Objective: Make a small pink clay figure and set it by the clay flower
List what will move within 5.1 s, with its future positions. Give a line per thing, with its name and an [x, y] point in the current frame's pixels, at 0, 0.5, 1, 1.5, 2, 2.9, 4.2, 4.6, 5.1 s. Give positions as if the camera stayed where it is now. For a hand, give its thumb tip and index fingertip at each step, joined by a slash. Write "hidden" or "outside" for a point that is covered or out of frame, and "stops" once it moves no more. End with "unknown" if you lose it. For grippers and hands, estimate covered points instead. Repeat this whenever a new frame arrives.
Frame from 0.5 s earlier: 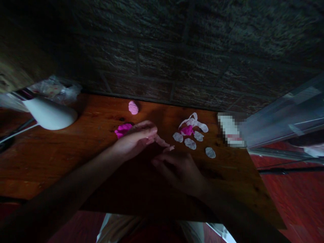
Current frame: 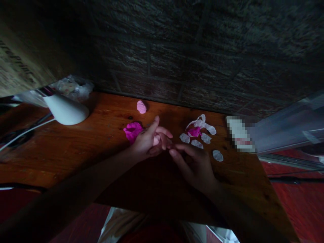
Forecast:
light pink clay lump: [156, 140] [164, 149] [172, 146] [177, 145] [174, 143] [173, 137] [177, 143] [177, 143] [182, 141]
left hand: [162, 112]/[170, 138] [166, 117]/[179, 123] [173, 125]/[179, 136] [183, 150]/[179, 154] [180, 139]/[180, 147] [175, 132]/[175, 131] [176, 137]/[188, 142] [181, 138]/[182, 137] [177, 138]/[186, 134]
right hand: [171, 152]/[167, 152] [164, 156]/[162, 138] [170, 153]/[167, 139] [173, 150]/[173, 143] [173, 151]/[171, 136] [174, 147]/[175, 128] [171, 151]/[174, 138] [170, 151]/[172, 137] [177, 148]/[178, 134]

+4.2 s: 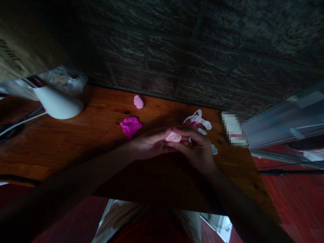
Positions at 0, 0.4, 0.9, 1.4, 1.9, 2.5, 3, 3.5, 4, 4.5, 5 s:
light pink clay lump: [173, 137] [173, 137] [178, 135] [173, 145] [175, 135] [170, 126] [172, 132] [172, 131] [172, 134] [172, 134] [170, 135]
left hand: [172, 131]/[184, 136] [177, 132]/[179, 131] [173, 131]/[182, 128] [174, 149]/[180, 139] [177, 136]/[184, 128] [173, 125]/[171, 124] [175, 131]/[181, 128] [179, 137]/[178, 140] [177, 136]/[177, 143] [181, 142]/[181, 142] [177, 141]/[176, 147]
right hand: [168, 145]/[170, 132] [167, 145]/[168, 131] [173, 141]/[175, 128] [174, 157]/[173, 137] [173, 142]/[171, 131] [182, 129]/[177, 122] [174, 137]/[172, 125] [172, 140]/[171, 124] [171, 141]/[169, 129] [173, 140]/[166, 129] [171, 142]/[164, 130]

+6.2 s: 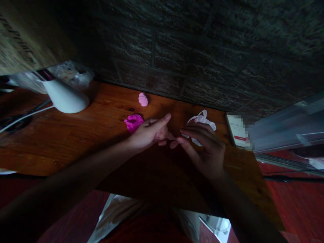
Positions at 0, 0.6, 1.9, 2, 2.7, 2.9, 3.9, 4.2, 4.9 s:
light pink clay lump: hidden [151, 126] hidden hidden hidden [179, 143] [179, 142] [183, 141] [177, 141]
left hand: [176, 112]/[157, 135] [152, 96]/[148, 133] [167, 125]/[177, 117] [166, 124]/[177, 117] [166, 123]/[175, 120] [181, 141]/[187, 129] [181, 153]/[189, 137] [182, 152]/[190, 139] [180, 153]/[192, 131]
right hand: [178, 139]/[177, 134] [177, 138]/[174, 137] [186, 130]/[175, 130] [195, 121]/[178, 138] [194, 122]/[179, 142] [183, 127]/[174, 133] [172, 139]/[162, 142] [173, 141]/[164, 140] [179, 139]/[170, 139]

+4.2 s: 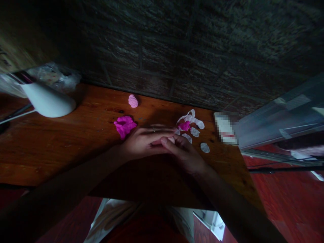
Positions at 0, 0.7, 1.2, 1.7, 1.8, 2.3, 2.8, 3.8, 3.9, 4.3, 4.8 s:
light pink clay lump: [171, 140] [165, 140] [165, 138] [167, 142] [168, 141] [166, 140] [167, 137] [174, 142] [179, 142] [175, 144] [177, 145]
left hand: [171, 150]/[177, 138] [169, 151]/[178, 130] [167, 147]/[179, 132] [166, 149]/[173, 137] [166, 146]/[171, 136] [166, 149]/[170, 138] [166, 144]/[171, 137] [157, 123]/[164, 121] [156, 121]/[163, 121] [154, 116]/[161, 121] [154, 116]/[163, 121]
right hand: [160, 139]/[152, 140] [165, 137]/[158, 138] [167, 133]/[162, 135] [170, 135]/[162, 138] [171, 133]/[161, 136] [168, 136]/[161, 133] [165, 138]/[162, 134] [174, 137]/[167, 135] [175, 132]/[173, 142] [172, 136]/[166, 139] [170, 126]/[161, 131]

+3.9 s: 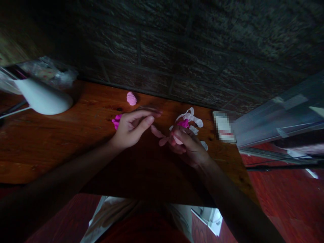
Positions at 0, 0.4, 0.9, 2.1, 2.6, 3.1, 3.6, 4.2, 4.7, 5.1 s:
light pink clay lump: [178, 139] [173, 141] [176, 143] [164, 138] [166, 135] [165, 134] [162, 139] [165, 142] [165, 139] [167, 145]
left hand: [155, 118]/[162, 118] [153, 113]/[160, 119] [153, 113]/[162, 118] [164, 147]/[178, 133] [168, 146]/[175, 129] [168, 140]/[171, 129] [168, 148]/[172, 137] [168, 148]/[175, 140] [169, 147]/[176, 134] [171, 152]/[178, 143]
right hand: [174, 130]/[172, 139] [171, 133]/[165, 137] [169, 123]/[160, 128] [166, 135]/[162, 134] [169, 129]/[160, 133] [167, 130]/[159, 129] [165, 136]/[157, 130] [168, 144]/[157, 134] [171, 138]/[159, 133] [172, 146]/[161, 135]

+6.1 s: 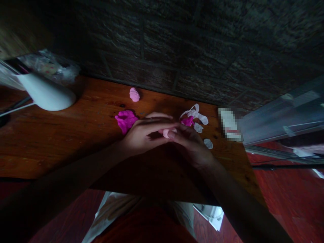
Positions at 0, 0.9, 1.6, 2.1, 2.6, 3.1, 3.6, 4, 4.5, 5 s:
light pink clay lump: [169, 133] [166, 153] [168, 153] [174, 131] [171, 131] [171, 126] [170, 128] [169, 134] [169, 132] [169, 131]
left hand: [174, 140]/[181, 126] [161, 127]/[166, 122] [158, 123]/[163, 115] [171, 124]/[174, 133] [172, 137]/[175, 131] [169, 130]/[169, 122] [171, 135]/[173, 129] [169, 139]/[172, 134] [167, 132]/[168, 131] [170, 131]/[171, 128]
right hand: [166, 134]/[164, 126] [166, 160]/[161, 155] [165, 155]/[161, 145] [173, 138]/[172, 126] [172, 140]/[167, 126] [177, 134]/[170, 120] [171, 136]/[169, 125] [170, 139]/[167, 131] [172, 132]/[171, 127] [168, 138]/[169, 126]

